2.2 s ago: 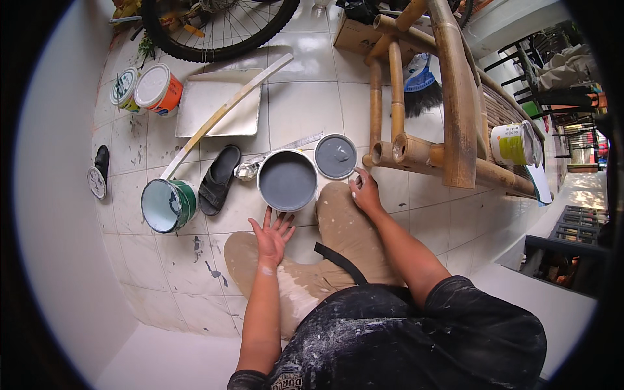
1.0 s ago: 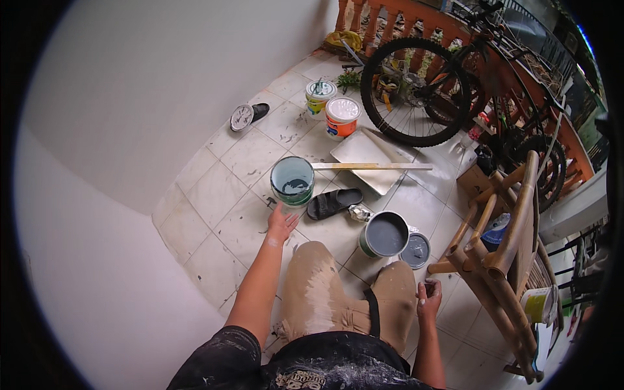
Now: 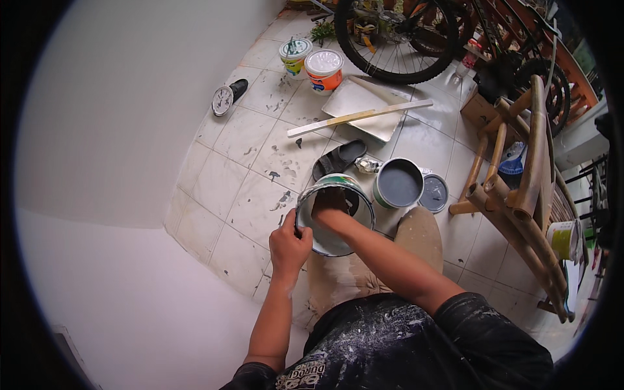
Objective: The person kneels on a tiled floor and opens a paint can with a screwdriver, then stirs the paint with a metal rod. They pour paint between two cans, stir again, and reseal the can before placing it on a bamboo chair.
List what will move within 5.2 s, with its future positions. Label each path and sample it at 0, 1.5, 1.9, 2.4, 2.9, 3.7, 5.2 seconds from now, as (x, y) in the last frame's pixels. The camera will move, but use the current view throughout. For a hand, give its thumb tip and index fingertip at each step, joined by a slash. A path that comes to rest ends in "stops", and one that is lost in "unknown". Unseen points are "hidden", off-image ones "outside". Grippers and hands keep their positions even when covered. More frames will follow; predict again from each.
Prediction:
near-empty green paint bucket: (334, 216) (271, 201) (271, 204) (272, 198) stops
paint-coated stirring rod: (293, 46) (293, 46) (293, 46) (293, 46) (293, 51) (269, 66) (266, 104)
left hand: (303, 228)/(296, 211) (248, 220)/(247, 217) (263, 225)/(260, 223) (257, 224)/(248, 229) (275, 218)/(241, 227) (265, 229)/(245, 230) (256, 231)/(245, 234)
right hand: (316, 211)/(318, 195) (431, 224)/(433, 213) (432, 213)/(438, 205) (330, 137)/(336, 136) (292, 60)/(299, 63) (297, 90)/(293, 91) (298, 140)/(308, 138)

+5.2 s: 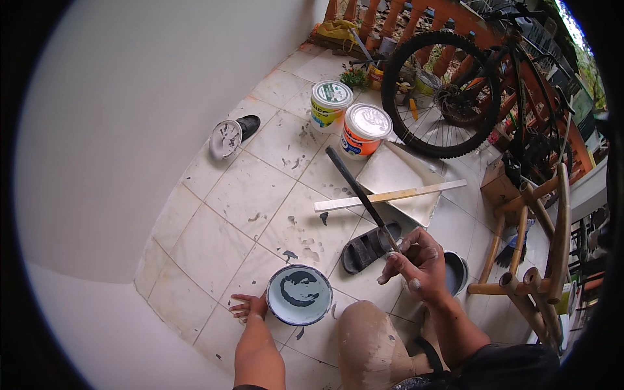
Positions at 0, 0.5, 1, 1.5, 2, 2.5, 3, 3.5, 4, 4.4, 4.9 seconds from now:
paint-coated stirring rod: (362, 198) (430, 242) (403, 250) (406, 237) (423, 229) (456, 230) (460, 269) (450, 281) (450, 288) (450, 268) (451, 273)
left hand: (249, 305)/(235, 306) (241, 316)/(231, 313) (241, 313)/(232, 311) (244, 314)/(233, 312) (244, 315)/(233, 314) (242, 316)/(231, 313) (236, 316)/(231, 313) (238, 323)/(232, 317) (236, 322)/(230, 317) (232, 313)/(227, 309) (235, 314)/(229, 312)
right hand: (391, 255)/(402, 252) (460, 275)/(455, 277) (416, 275)/(421, 299) (417, 256)/(430, 286) (451, 241)/(433, 286) (459, 242)/(444, 295) (471, 284)/(469, 285) (450, 283)/(452, 285) (450, 288)/(452, 289) (449, 283)/(453, 284) (449, 287)/(452, 289)

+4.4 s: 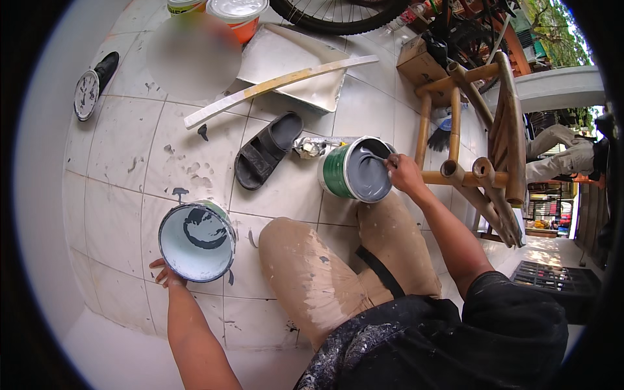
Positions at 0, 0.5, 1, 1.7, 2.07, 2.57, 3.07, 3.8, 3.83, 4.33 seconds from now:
paint-coated stirring rod: (375, 158) (378, 165) (376, 176) (379, 160) (367, 179) (359, 177) (360, 176) (376, 155) (378, 155) (370, 156)
left hand: (171, 278)/(165, 276) (173, 278)/(167, 278) (174, 276)/(165, 281) (168, 270)/(162, 271) (168, 269)/(163, 264) (171, 278)/(166, 275) (170, 283)/(164, 279) (174, 288)/(167, 284) stops
right hand: (379, 176)/(383, 176) (379, 180)/(384, 183) (377, 176)/(382, 177) (380, 170)/(383, 172) (371, 182)/(374, 182) (369, 177)/(374, 181) (371, 180)/(373, 179) (385, 165)/(390, 165) (387, 162)/(392, 164) (381, 157)/(386, 162)

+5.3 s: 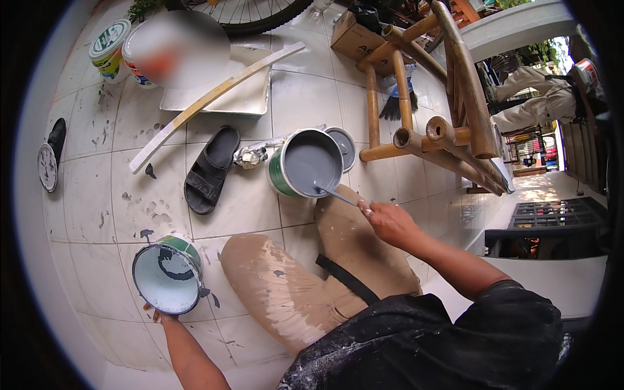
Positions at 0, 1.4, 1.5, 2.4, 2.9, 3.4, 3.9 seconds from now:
paint-coated stirring rod: (339, 196) (356, 173) (337, 172) (352, 178) (331, 174) (371, 187) (366, 193)
left hand: (170, 320)/(161, 317) (170, 319)/(161, 313) (170, 320)/(161, 314) (173, 317)/(163, 309) (171, 316)/(161, 307) stops
right hand: (369, 213)/(363, 204) (383, 196)/(386, 202) (359, 202)/(362, 201) (377, 206)/(379, 208) (351, 205)/(351, 202) (396, 211)/(397, 211) (390, 207)/(391, 212)

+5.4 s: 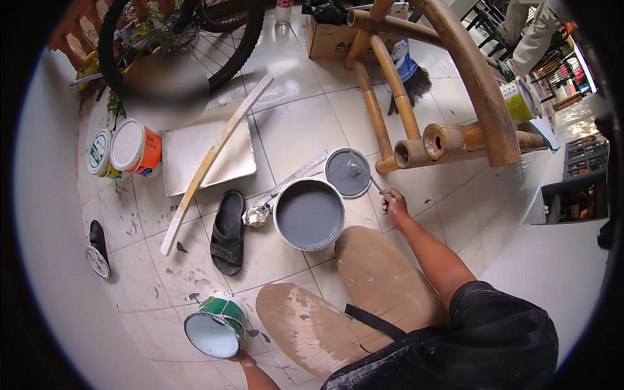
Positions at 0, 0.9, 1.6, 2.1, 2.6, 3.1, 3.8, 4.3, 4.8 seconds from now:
paint-coated stirring rod: (368, 176) (351, 174) stops
left hand: (231, 337)/(219, 342) (255, 320)/(243, 336) (255, 318)/(243, 335) (255, 292)/(231, 305) (259, 319)/(233, 338) (256, 325)/(234, 344) (289, 292)/(270, 277) (312, 248)/(306, 234) (315, 244)/(311, 236)
right hand: (384, 195)/(381, 195) (373, 208)/(382, 192) (291, 216)/(286, 189) (293, 227)/(280, 202) (327, 181)/(338, 165) (341, 182)/(343, 182) (313, 236)/(311, 237) (314, 238)/(310, 237) (313, 239)/(306, 238)

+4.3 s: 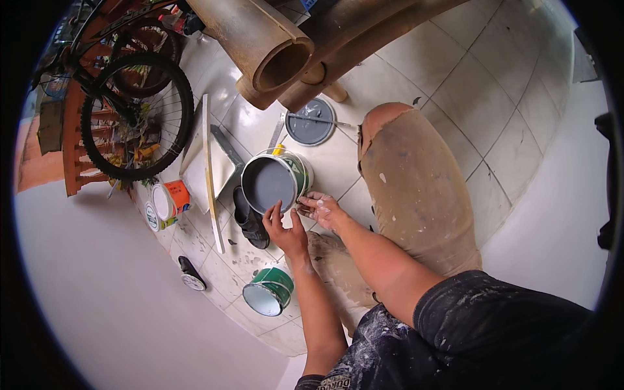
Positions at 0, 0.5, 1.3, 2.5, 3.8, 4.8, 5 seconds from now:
green can of gray paint with white handle: (276, 182) (276, 181) (276, 181) (264, 186) (239, 262) stops
left hand: (293, 211)/(280, 202) (296, 206)/(287, 201) (290, 212)/(262, 208) (238, 183)/(242, 171) (320, 293)/(324, 298) (320, 280)/(322, 299) (324, 279)/(324, 299)
right hand: (302, 198)/(301, 197) (302, 198)/(298, 199) (299, 200)/(314, 176) (314, 197)/(300, 179) (271, 115)/(289, 123) (185, 217)/(201, 194) (211, 235)/(219, 206)

